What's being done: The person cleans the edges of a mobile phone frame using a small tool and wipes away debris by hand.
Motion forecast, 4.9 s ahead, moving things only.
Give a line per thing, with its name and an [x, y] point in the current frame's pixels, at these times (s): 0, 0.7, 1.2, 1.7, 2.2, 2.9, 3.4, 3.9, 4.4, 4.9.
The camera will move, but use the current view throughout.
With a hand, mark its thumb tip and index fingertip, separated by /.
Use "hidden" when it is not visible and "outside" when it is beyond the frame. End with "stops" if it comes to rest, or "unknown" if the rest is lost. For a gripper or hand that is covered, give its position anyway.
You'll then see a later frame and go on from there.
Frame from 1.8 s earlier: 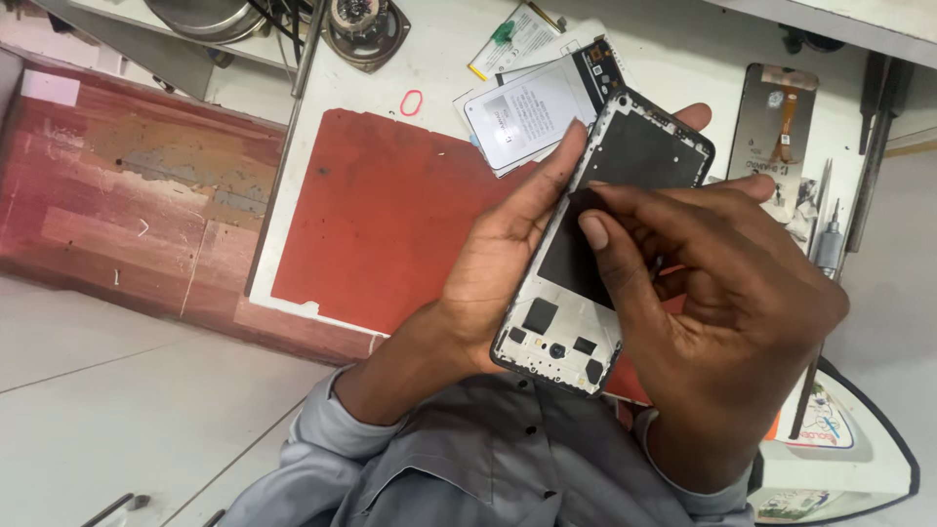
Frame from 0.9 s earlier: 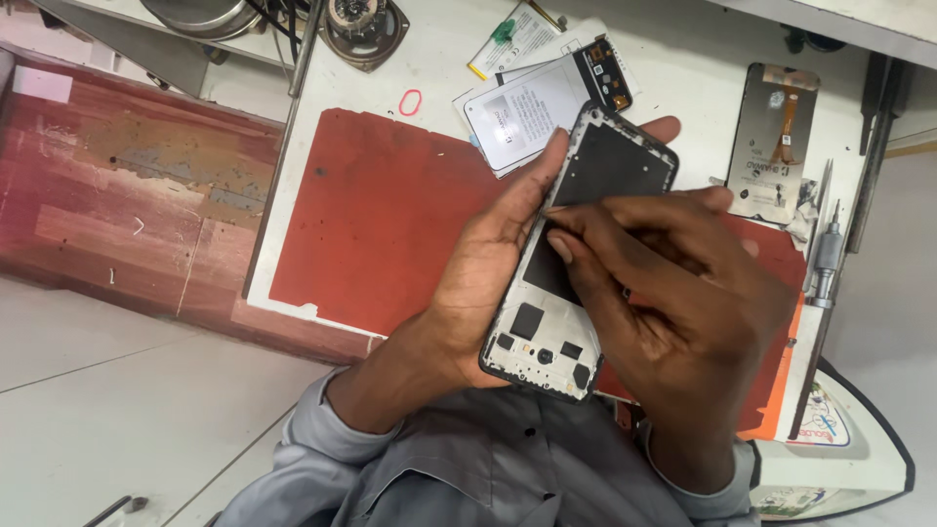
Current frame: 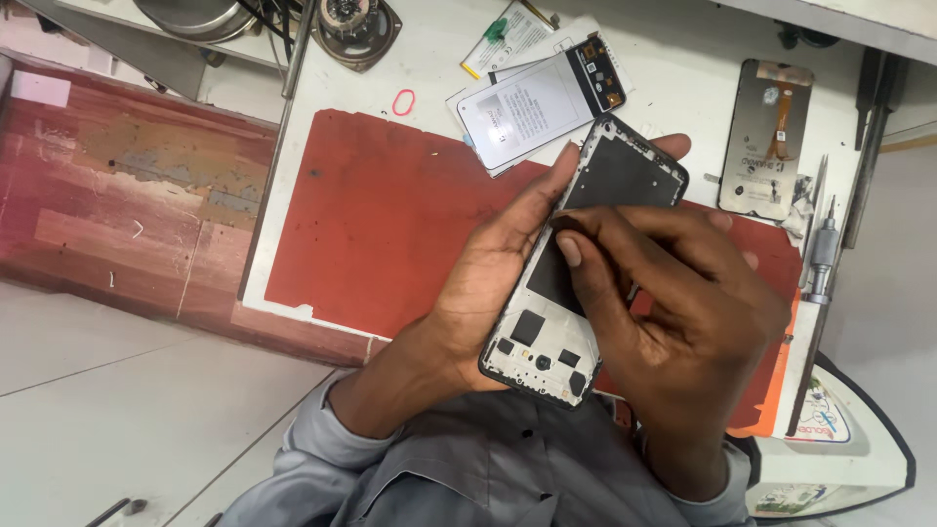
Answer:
black and silver phone frame: [583, 261] [587, 265] [587, 265] [584, 266] [583, 266] [571, 272] [593, 266] [591, 270] [579, 251] [574, 238]
left hand: [558, 164]/[652, 188] [558, 166]/[641, 194] [548, 179]/[624, 184] [547, 178]/[620, 199] [542, 180]/[612, 190] [547, 180]/[605, 189] [561, 175]/[628, 199] [557, 198]/[608, 167] [537, 165]/[618, 168] [538, 124]/[659, 124]
right hand: [574, 241]/[593, 212] [572, 241]/[601, 216] [568, 261]/[593, 230] [566, 241]/[596, 212] [565, 239]/[595, 210] [555, 271]/[574, 247] [571, 249]/[600, 222] [570, 283]/[588, 255] [553, 295]/[577, 271] [506, 318]/[515, 304]

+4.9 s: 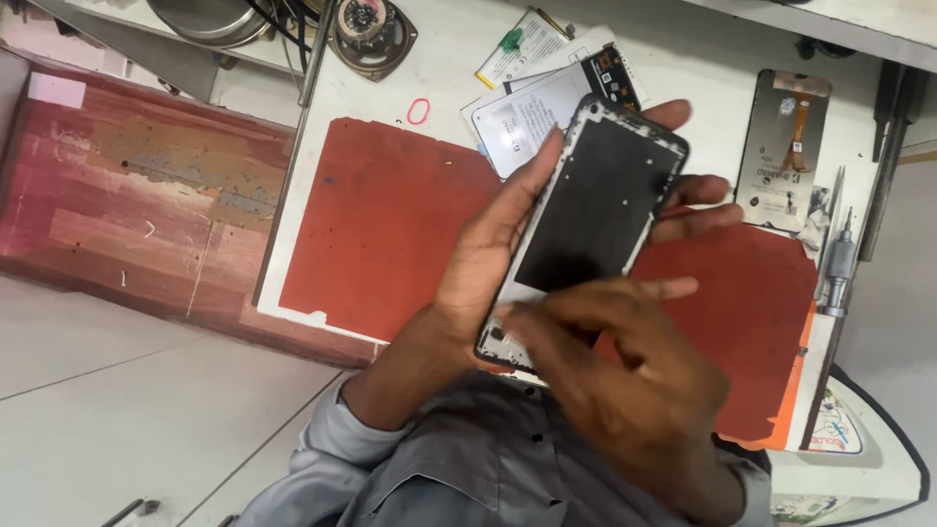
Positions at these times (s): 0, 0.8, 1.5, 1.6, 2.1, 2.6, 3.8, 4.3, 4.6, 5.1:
black and silver phone frame: [583, 242] [580, 239] [560, 236] [571, 235] [587, 244] [577, 248] [579, 244] [570, 241] [591, 252] [572, 235]
left hand: [547, 128]/[670, 127] [539, 132]/[663, 116] [520, 128]/[644, 117] [527, 127]/[647, 107] [524, 168]/[599, 165] [533, 157]/[623, 157] [538, 150]/[639, 151] [537, 133]/[656, 119] [547, 170]/[635, 153] [543, 121]/[660, 115]
right hand: [514, 320]/[522, 307] [529, 315]/[536, 289] [502, 337]/[501, 315] [527, 317]/[527, 306] [558, 245]/[576, 216] [544, 245]/[567, 216] [553, 252]/[574, 229] [532, 280]/[548, 264] [579, 249]/[597, 222] [544, 266]/[561, 252]

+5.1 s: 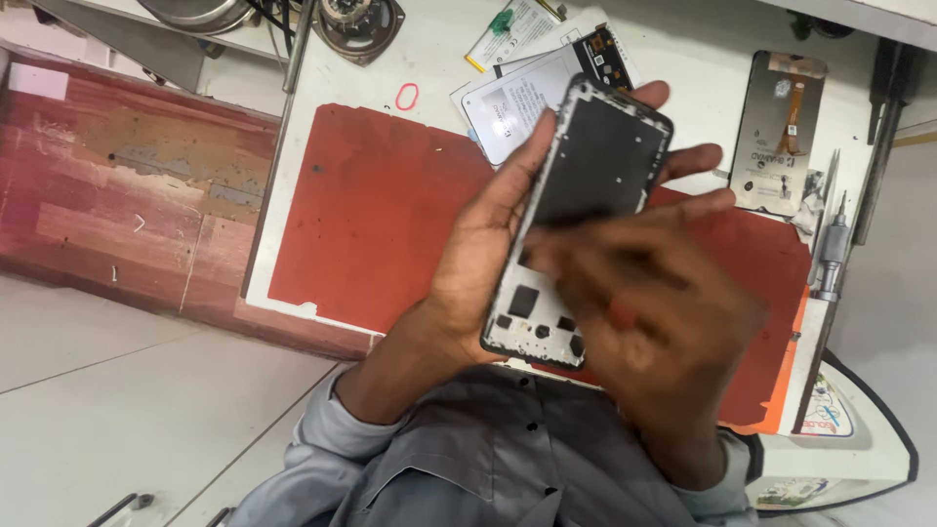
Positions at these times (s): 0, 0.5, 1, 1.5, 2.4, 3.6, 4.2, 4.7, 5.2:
black and silver phone frame: [577, 224] [583, 235] [584, 240] [579, 242] [578, 248] [566, 244] [571, 253] stops
left hand: [548, 106]/[669, 99] [542, 145]/[646, 145] [530, 172]/[592, 138] [523, 172]/[589, 144] [528, 170]/[606, 172] [522, 165]/[597, 156] [534, 171]/[622, 189] stops
right hand: [548, 257]/[566, 242] [564, 240]/[584, 214] [563, 225]/[586, 193] [549, 234]/[572, 200] [548, 235]/[574, 208] [535, 232]/[561, 205] [545, 260]/[562, 237] [542, 244]/[567, 222] [549, 248]/[579, 220]

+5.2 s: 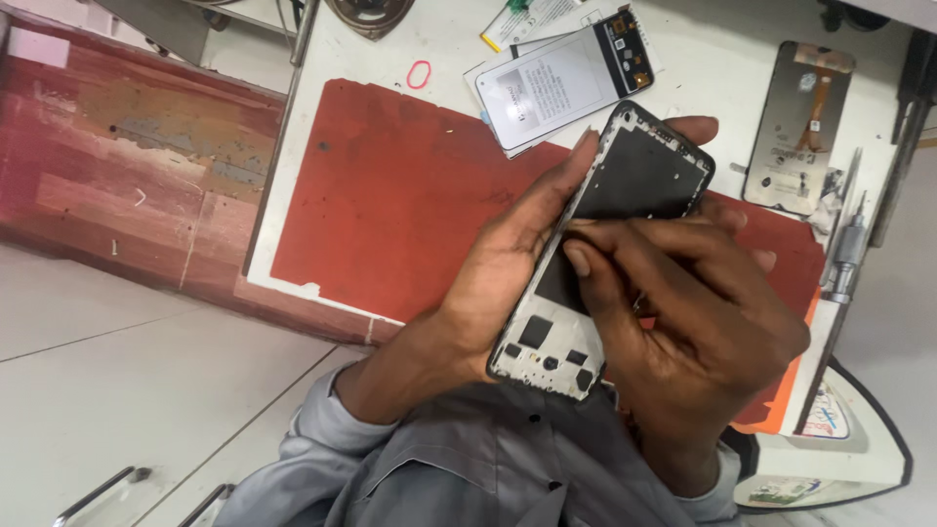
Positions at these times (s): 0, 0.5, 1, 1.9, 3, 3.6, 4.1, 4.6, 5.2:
left hand: [565, 161]/[654, 187] [562, 141]/[671, 144] [552, 130]/[672, 131] [560, 135]/[659, 150] [550, 153]/[626, 155] [558, 143]/[641, 165] [560, 134]/[659, 157] [550, 154]/[628, 175] [572, 135]/[677, 147]
right hand: [576, 244]/[611, 216] [573, 261]/[586, 245] [551, 303]/[555, 283] [571, 234]/[592, 217] [563, 252]/[593, 228] [562, 251]/[586, 230] [558, 272]/[586, 244] [559, 255]/[587, 226] [562, 283]/[589, 259]

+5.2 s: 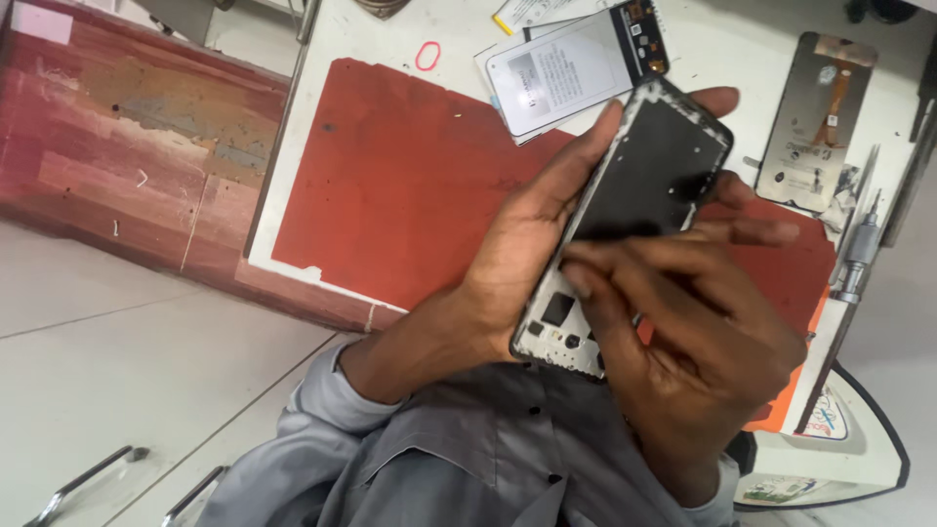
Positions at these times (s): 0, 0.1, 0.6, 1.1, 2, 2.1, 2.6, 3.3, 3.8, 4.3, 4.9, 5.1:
black and silver phone frame: [622, 228] [625, 229] [619, 225] [610, 218] [615, 220] [614, 220] [615, 219] [606, 218] [602, 214] [607, 206] [606, 219] [606, 224]
left hand: [596, 120]/[704, 135] [587, 128]/[677, 153] [579, 131]/[688, 131] [571, 100]/[680, 99] [558, 144]/[621, 137] [559, 168]/[601, 117] [561, 163]/[606, 114] [568, 134]/[655, 148] [567, 119]/[677, 103] [569, 104]/[688, 74] [578, 103]/[699, 78] [584, 105]/[698, 90]
right hand: [578, 273]/[608, 249] [588, 245]/[620, 217] [582, 252]/[615, 220] [571, 261]/[598, 230] [593, 234]/[617, 192] [591, 238]/[613, 197] [592, 238]/[613, 199] [576, 237]/[601, 201] [579, 236]/[594, 202] [559, 243]/[578, 214] [560, 272]/[574, 242] [561, 280]/[569, 249]

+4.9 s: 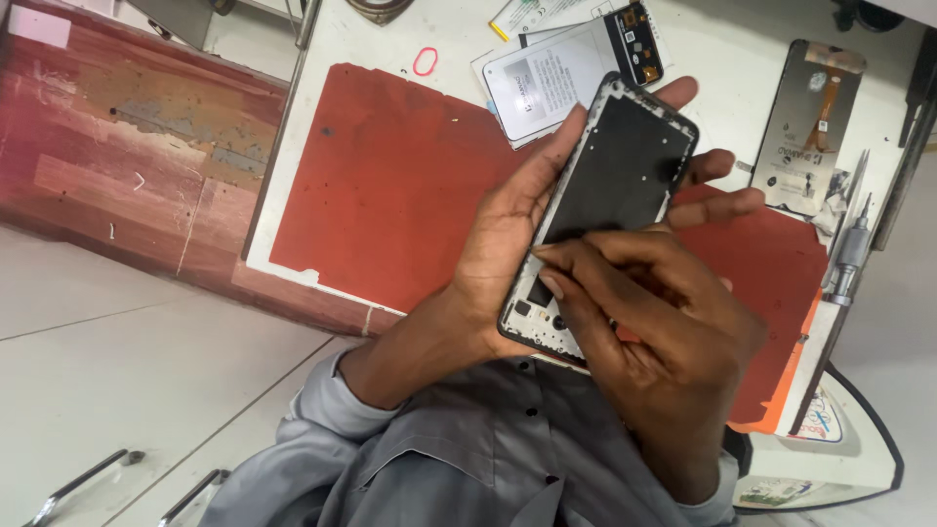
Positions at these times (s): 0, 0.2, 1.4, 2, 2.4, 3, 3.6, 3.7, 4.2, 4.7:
left hand: [569, 108]/[684, 86] [575, 111]/[684, 98] [564, 108]/[684, 86] [552, 104]/[655, 90] [564, 105]/[672, 83] [570, 100]/[689, 82] [568, 101]/[686, 89] [568, 104]/[689, 82] [564, 107]/[678, 92] [573, 126]/[681, 129]
right hand: [553, 272]/[566, 243] [554, 280]/[561, 249] [558, 292]/[563, 264] [539, 280]/[546, 249] [554, 273]/[566, 243] [554, 292]/[563, 262] [559, 275]/[576, 250] [558, 275]/[574, 249] [551, 290]/[557, 259] [561, 278]/[577, 252]

